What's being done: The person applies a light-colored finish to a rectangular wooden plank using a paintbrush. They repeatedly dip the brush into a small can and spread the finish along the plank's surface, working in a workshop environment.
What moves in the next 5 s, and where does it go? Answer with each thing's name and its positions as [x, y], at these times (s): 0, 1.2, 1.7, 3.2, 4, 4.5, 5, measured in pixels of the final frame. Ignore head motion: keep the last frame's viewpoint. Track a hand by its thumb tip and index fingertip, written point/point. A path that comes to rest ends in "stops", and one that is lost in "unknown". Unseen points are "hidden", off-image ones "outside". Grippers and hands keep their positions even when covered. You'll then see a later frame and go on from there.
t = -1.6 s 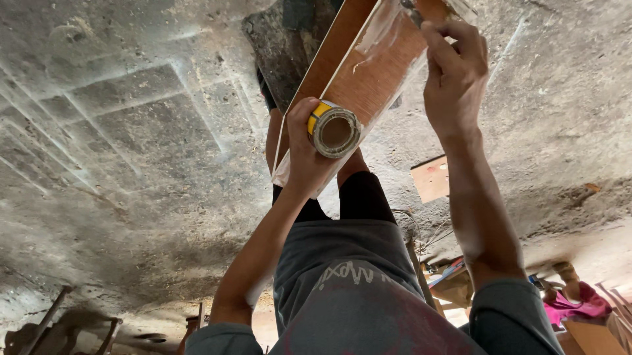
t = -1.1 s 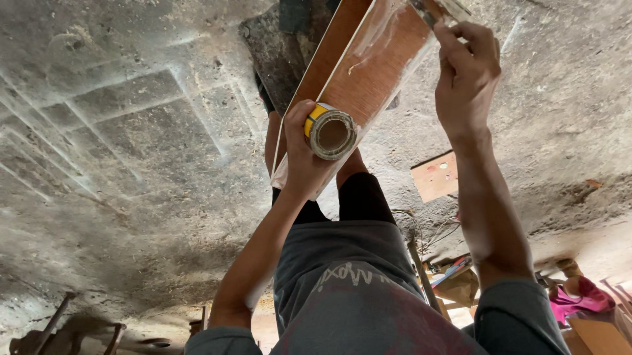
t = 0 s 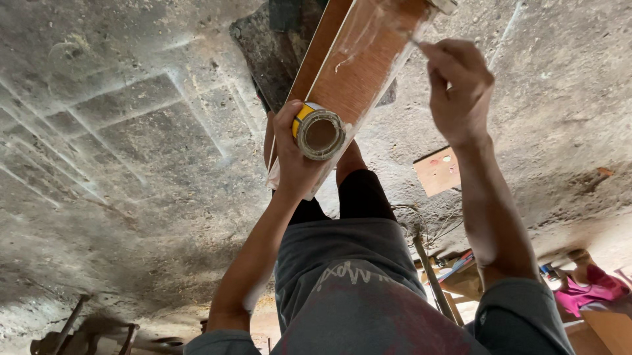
black-handled putty knife: [407, 36] [405, 48] [417, 19] [427, 23] [437, 27] [431, 30] [426, 32]
right hand: [432, 57]/[423, 50] [424, 67]/[414, 55] [433, 47]/[420, 34] [438, 47]/[430, 31] [455, 54]/[441, 40] [455, 59]/[442, 44] [442, 61]/[430, 48]

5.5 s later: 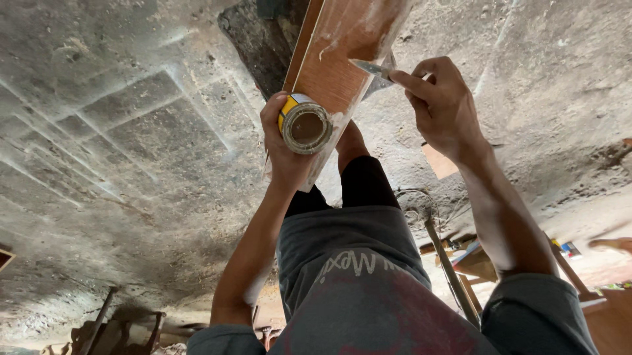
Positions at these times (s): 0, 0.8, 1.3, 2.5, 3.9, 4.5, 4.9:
small yellow can: [304, 124] [262, 151] [258, 194] [347, 320] [292, 226] [281, 184] [291, 215]
black-handled putty knife: [383, 72] [365, 91] [296, 232] [391, 351] [433, 335] [456, 332] [382, 326]
left hand: [332, 132]/[283, 98] [294, 162]/[242, 126] [277, 208]/[238, 179] [354, 320]/[349, 319] [310, 248]/[284, 203] [308, 208]/[266, 156] [317, 221]/[265, 192]
right hand: [415, 72]/[401, 71] [368, 105]/[350, 95] [319, 244]/[311, 235] outside/[391, 354] [441, 348]/[450, 348] [471, 345]/[495, 353] [431, 349]/[425, 348]

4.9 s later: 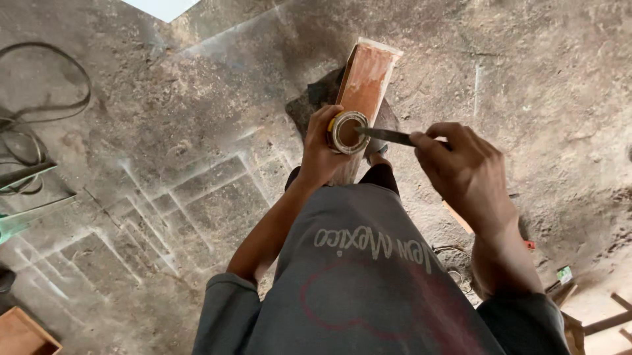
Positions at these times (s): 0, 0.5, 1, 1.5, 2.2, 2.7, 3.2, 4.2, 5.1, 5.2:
small yellow can: [348, 132] [307, 95] [332, 111] [339, 159] [352, 130] [350, 124] [346, 123] [339, 136] [335, 152] [336, 152]
black-handled putty knife: [395, 137] [328, 96] [363, 122] [389, 168] [399, 139] [371, 120] [386, 132] [385, 104] [373, 98] [370, 102]
left hand: [361, 146]/[338, 108] [314, 107]/[297, 70] [336, 128]/[323, 94] [350, 170]/[330, 139] [361, 141]/[344, 110] [357, 136]/[348, 106] [358, 133]/[338, 106] [353, 144]/[328, 123] [349, 159]/[325, 138] [350, 160]/[326, 138]
right hand: [420, 145]/[416, 143] [346, 98]/[342, 92] [375, 128]/[374, 120] [394, 174]/[395, 163] [410, 146]/[411, 134] [382, 124]/[383, 121] [394, 135]/[395, 126] [394, 108]/[395, 102] [382, 109]/[378, 107] [379, 110]/[376, 108]

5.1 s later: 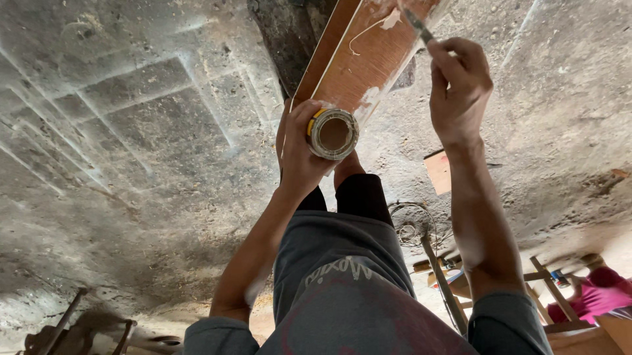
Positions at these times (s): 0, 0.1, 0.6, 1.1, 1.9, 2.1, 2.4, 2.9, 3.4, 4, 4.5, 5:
black-handled putty knife: [422, 31] [413, 37] [410, 32] [414, 15] [406, 19] [401, 23] [417, 13] [364, 74] [369, 64] [398, 25] hidden hidden
right hand: [431, 58]/[426, 51] [425, 58]/[421, 54] [426, 51]/[417, 44] [430, 38]/[419, 24] [425, 47]/[414, 38] [413, 41]/[407, 32] [435, 34]/[425, 20] [381, 84]/[372, 80] [386, 74]/[372, 66] [409, 42]/[395, 33] [429, 42]/[410, 31] [428, 44]/[402, 41]

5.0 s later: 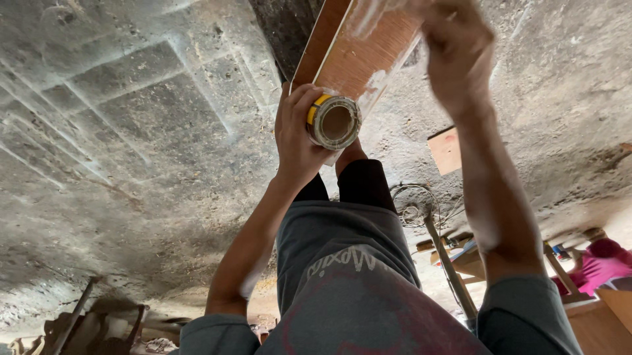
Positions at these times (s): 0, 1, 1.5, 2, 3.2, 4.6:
small yellow can: [334, 120] [334, 122] [350, 117] [351, 116] [350, 113] [349, 106]
black-handled putty knife: hidden hidden hidden [451, 10] [414, 62] [425, 116]
left hand: [350, 134]/[317, 91] [354, 138]/[320, 89] [361, 131]/[341, 84] [361, 131]/[339, 84] [365, 129]/[338, 80] [373, 128]/[335, 75]
right hand: [440, 20]/[411, 17] [443, 45]/[430, 44] [494, 11]/[482, 15] [474, 29]/[454, 13] [434, 76]/[422, 70] [438, 119]/[439, 110]

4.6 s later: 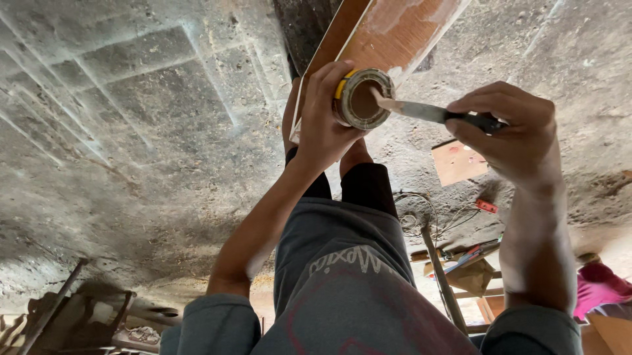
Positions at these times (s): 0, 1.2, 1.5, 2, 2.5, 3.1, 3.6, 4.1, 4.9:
black-handled putty knife: [439, 114] [469, 30] [456, 17] [437, 40] [447, 28] [460, 12] [448, 8] [423, 24] hidden
left hand: [385, 124]/[351, 65] [381, 114]/[354, 62] [379, 116]/[352, 64] [375, 117]/[346, 66] [375, 116]/[344, 72] [373, 114]/[342, 72] [377, 113]/[344, 71] [374, 111]/[340, 66] [374, 110]/[339, 66]
right hand: [453, 119]/[454, 109] [476, 49]/[472, 44] [470, 44]/[465, 32] [461, 44]/[455, 42] [514, 1]/outside [479, 34]/[461, 23] [475, 29]/[454, 22] [453, 38]/[434, 31] [512, 3]/[501, 31]

